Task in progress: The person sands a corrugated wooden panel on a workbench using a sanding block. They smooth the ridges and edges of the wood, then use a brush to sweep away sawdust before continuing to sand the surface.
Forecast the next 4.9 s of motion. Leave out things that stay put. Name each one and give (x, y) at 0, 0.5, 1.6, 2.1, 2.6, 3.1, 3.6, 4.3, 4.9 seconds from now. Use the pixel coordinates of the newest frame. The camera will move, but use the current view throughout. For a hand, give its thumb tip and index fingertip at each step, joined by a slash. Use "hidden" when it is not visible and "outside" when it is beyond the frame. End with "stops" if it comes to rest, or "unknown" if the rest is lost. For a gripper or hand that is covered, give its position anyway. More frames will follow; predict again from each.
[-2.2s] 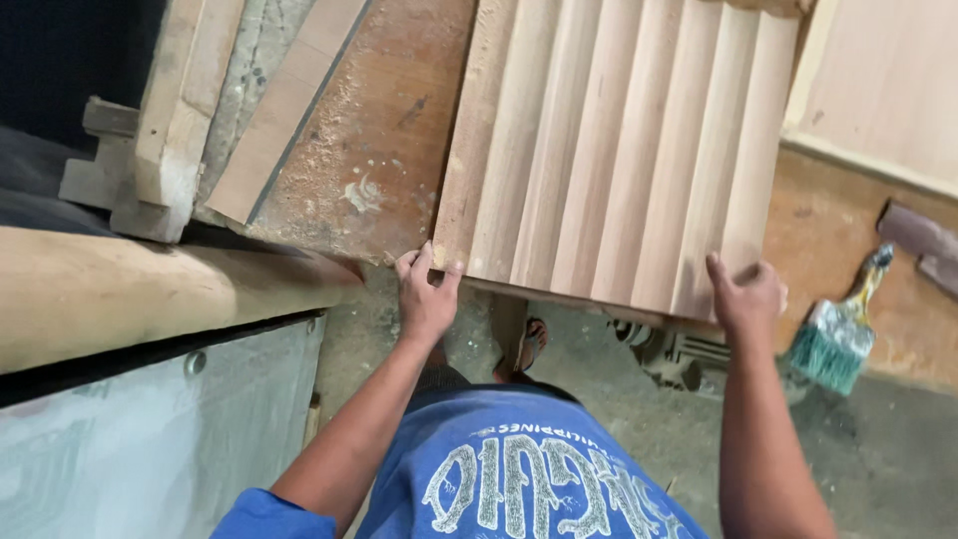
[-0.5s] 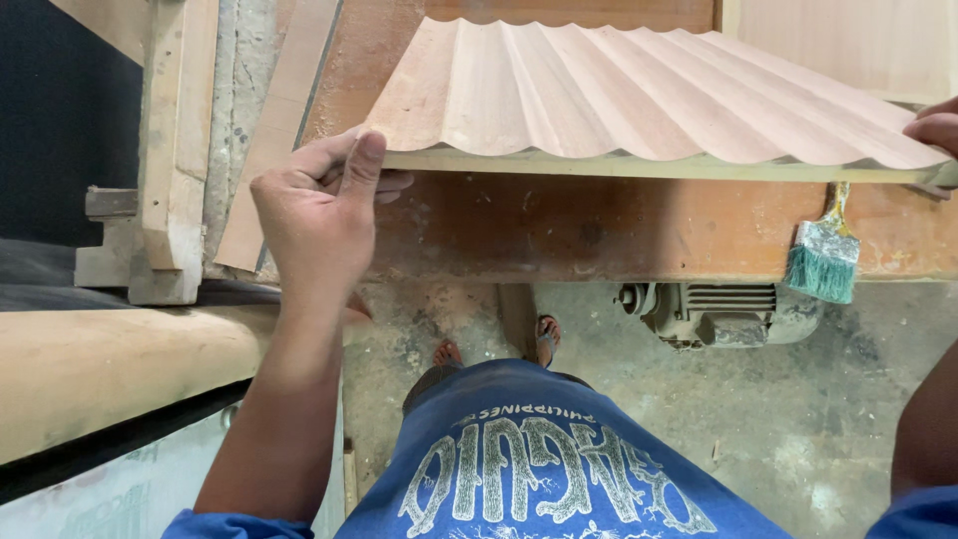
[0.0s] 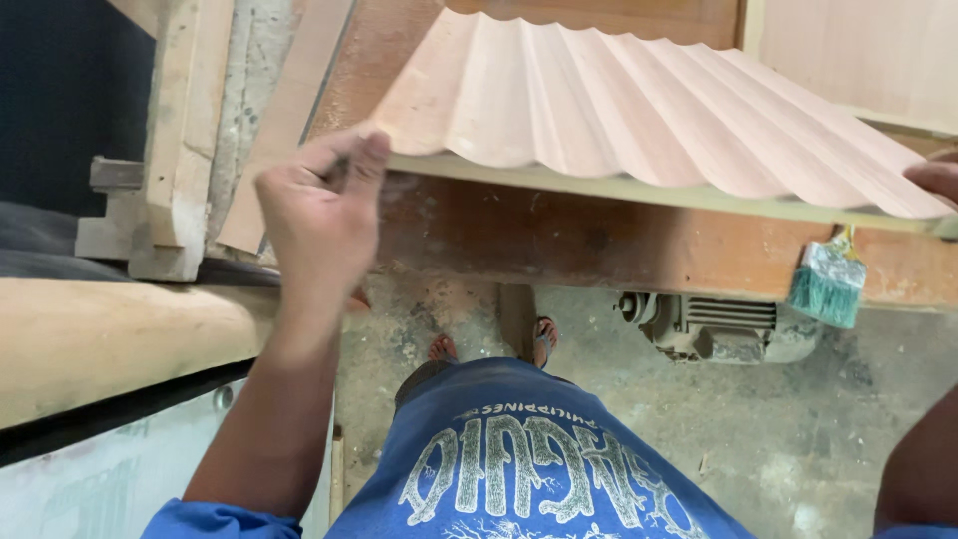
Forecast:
corrugated wooden panel: (644, 117) (635, 161) (580, 105) (631, 102) (631, 102) (631, 102) (597, 108) (585, 115) (585, 115)
maroon sandpaper block: (883, 162) (883, 162) (883, 162) (894, 159) (708, 174) (530, 224) (461, 143) (488, 210) (492, 128)
folded maroon sandpaper piece: (924, 206) (924, 206) (924, 206) (924, 206) (924, 206) (909, 196) (743, 156) (722, 147) (722, 147)
left hand: (385, 141)/(387, 138) (458, 297)/(443, 270) (476, 254)/(428, 220) (584, 298)/(566, 250) (724, 186)/(709, 178) (533, 236)/(519, 226) (457, 163)/(464, 137) (555, 251)/(491, 189) (563, 190)/(497, 127)

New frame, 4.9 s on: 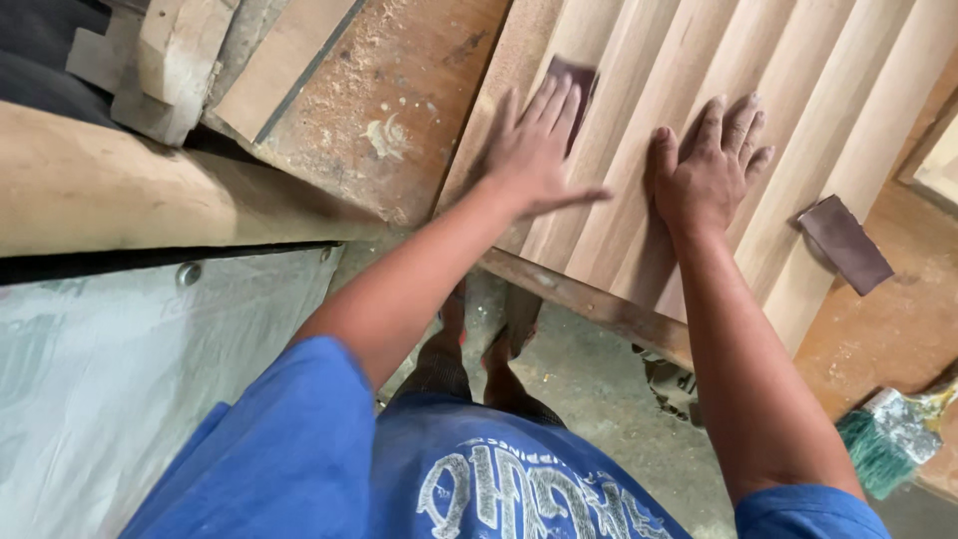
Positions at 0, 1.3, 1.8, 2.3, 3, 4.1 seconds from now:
maroon sandpaper block: (564, 97) (578, 31) (558, 87) (538, 159) (518, 181) (506, 215)
left hand: (614, 213)/(572, 98) (637, 163)/(590, 47) (612, 198)/(572, 85) (592, 258)/(548, 146) (578, 281)/(533, 170) (567, 311)/(527, 194)

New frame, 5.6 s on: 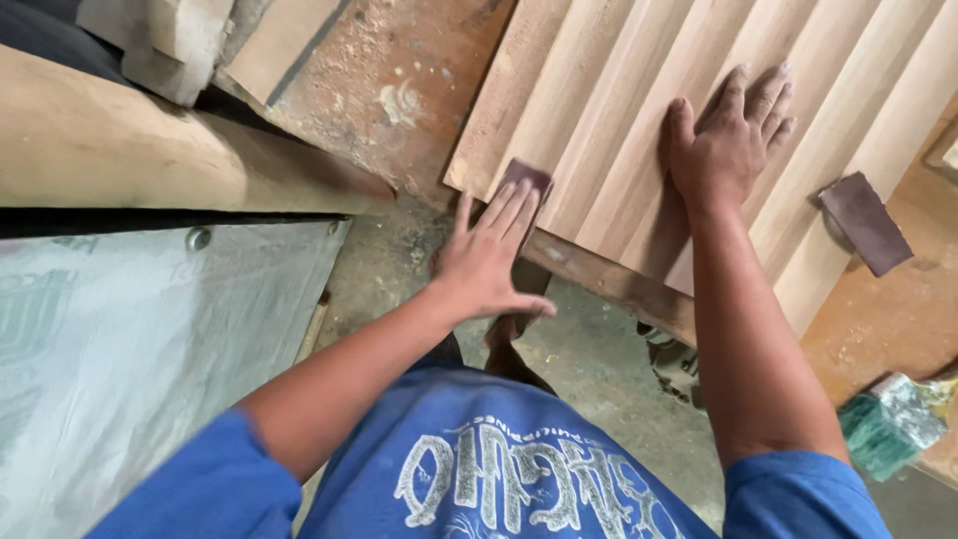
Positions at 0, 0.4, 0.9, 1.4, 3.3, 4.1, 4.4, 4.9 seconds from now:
maroon sandpaper block: (521, 193) (526, 195) (521, 202) (555, 127) (524, 157) (536, 122) (559, 79) (532, 145)
left hand: (568, 302)/(539, 176) (571, 304)/(543, 175) (572, 297)/(543, 173) (608, 244)/(566, 123) unknown
right hand: (680, 101)/(748, 63) (682, 99)/(752, 62) (680, 101)/(747, 63) (680, 107)/(746, 67) (477, 178)/(515, 142) (423, 139)/(530, 106) (437, 109)/(549, 78) (426, 154)/(522, 126)

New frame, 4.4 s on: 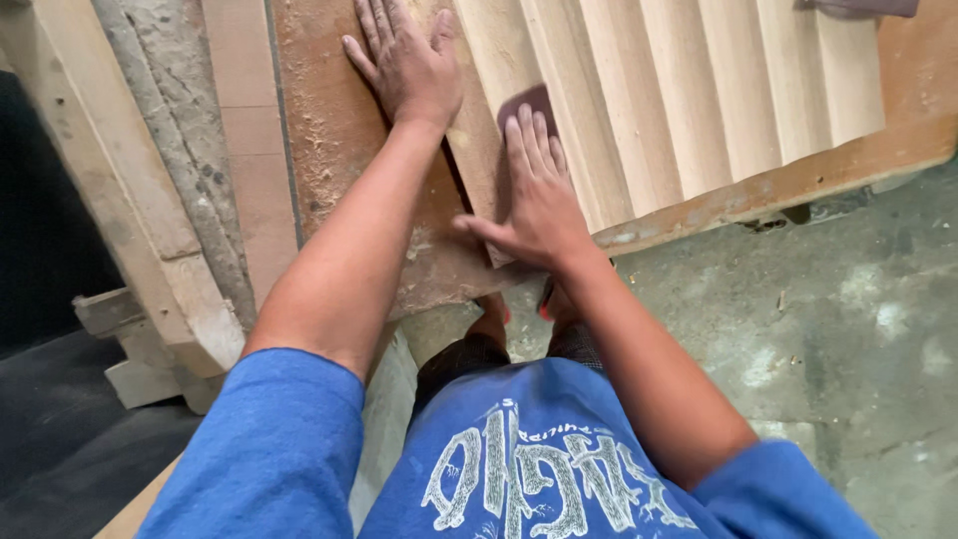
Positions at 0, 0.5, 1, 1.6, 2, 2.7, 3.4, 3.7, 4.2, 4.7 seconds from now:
maroon sandpaper block: (528, 123) (554, 193) (550, 185) (539, 157) (544, 178) (542, 155) (559, 188) (558, 201) (550, 186) (529, 119)
left hand: (445, 15)/outside (443, 10)/outside (445, 12)/outside (447, 15)/outside (446, 10)/outside (446, 22)/(401, 5) (447, 12)/outside (443, 11)/outside (446, 16)/outside (441, 24)/outside
right hand: (456, 233)/(515, 127) (479, 275)/(530, 184) (476, 275)/(529, 171) (466, 248)/(520, 152) (476, 284)/(526, 172) (467, 253)/(522, 152) (486, 288)/(531, 182) (485, 293)/(532, 185) (478, 278)/(528, 171) (458, 229)/(511, 115)

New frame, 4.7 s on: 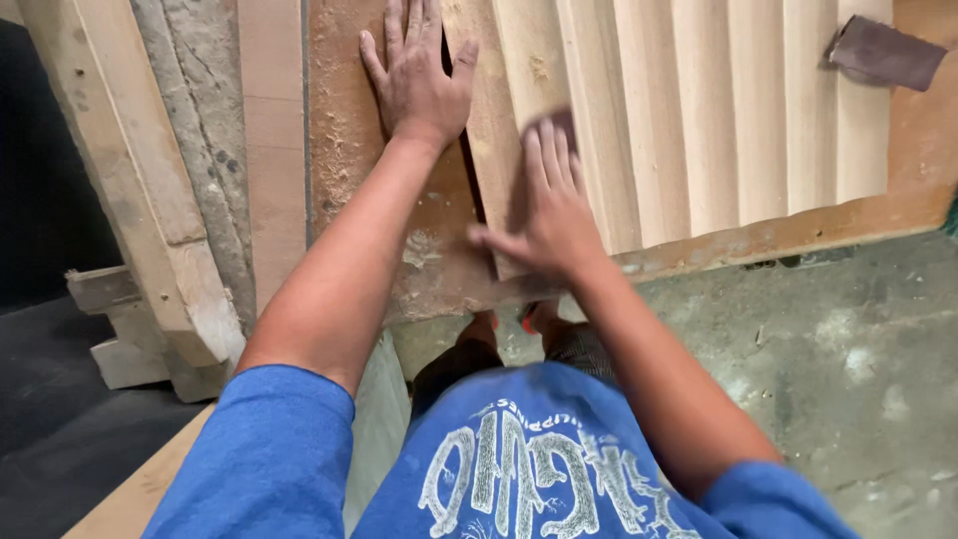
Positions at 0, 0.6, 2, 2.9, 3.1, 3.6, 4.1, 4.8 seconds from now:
maroon sandpaper block: (551, 144) (558, 204) hidden (538, 96) (529, 56) (533, 77) (540, 115) (539, 123)
left hand: (474, 36)/outside (472, 37)/outside (469, 33)/(453, 28) (472, 34)/outside (471, 37)/outside (467, 38)/outside stops
right hand: (468, 243)/(533, 137) (479, 285)/(539, 180) (478, 99)/(529, 72) (470, 195)/(521, 79) (455, 131)/(517, 41) (456, 178)/(518, 69) (479, 217)/(523, 103) (463, 220)/(526, 101)

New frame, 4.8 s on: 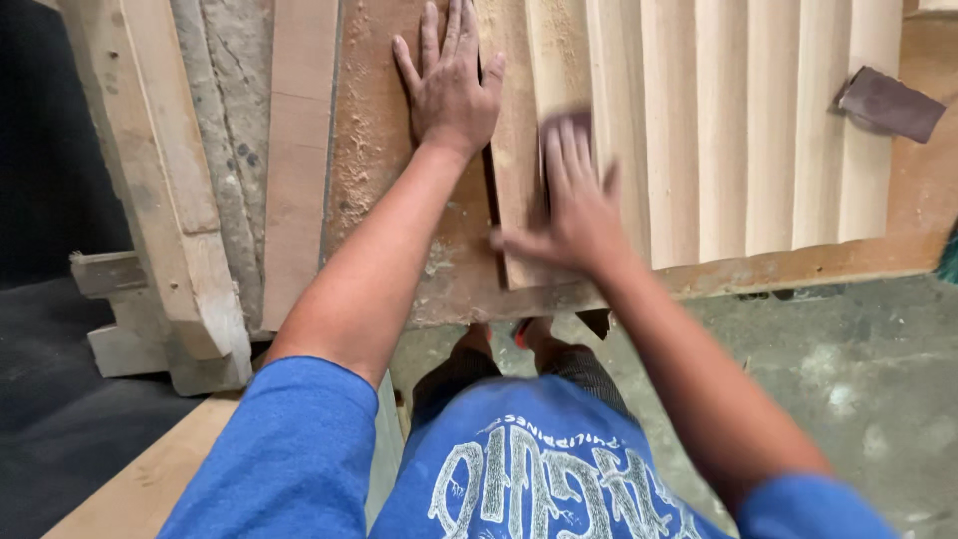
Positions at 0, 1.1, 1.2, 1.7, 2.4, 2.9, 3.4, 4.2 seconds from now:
maroon sandpaper block: (566, 147) (566, 137) (573, 247) (570, 249) (561, 56) (563, 71) (560, 77) (552, 35)
right hand: (484, 235)/(553, 126) (500, 230)/(551, 122) (509, 344)/(557, 241) (506, 341)/(558, 237) (477, 157)/(547, 48) (491, 166)/(550, 63) (500, 181)/(547, 71) (476, 139)/(538, 14)

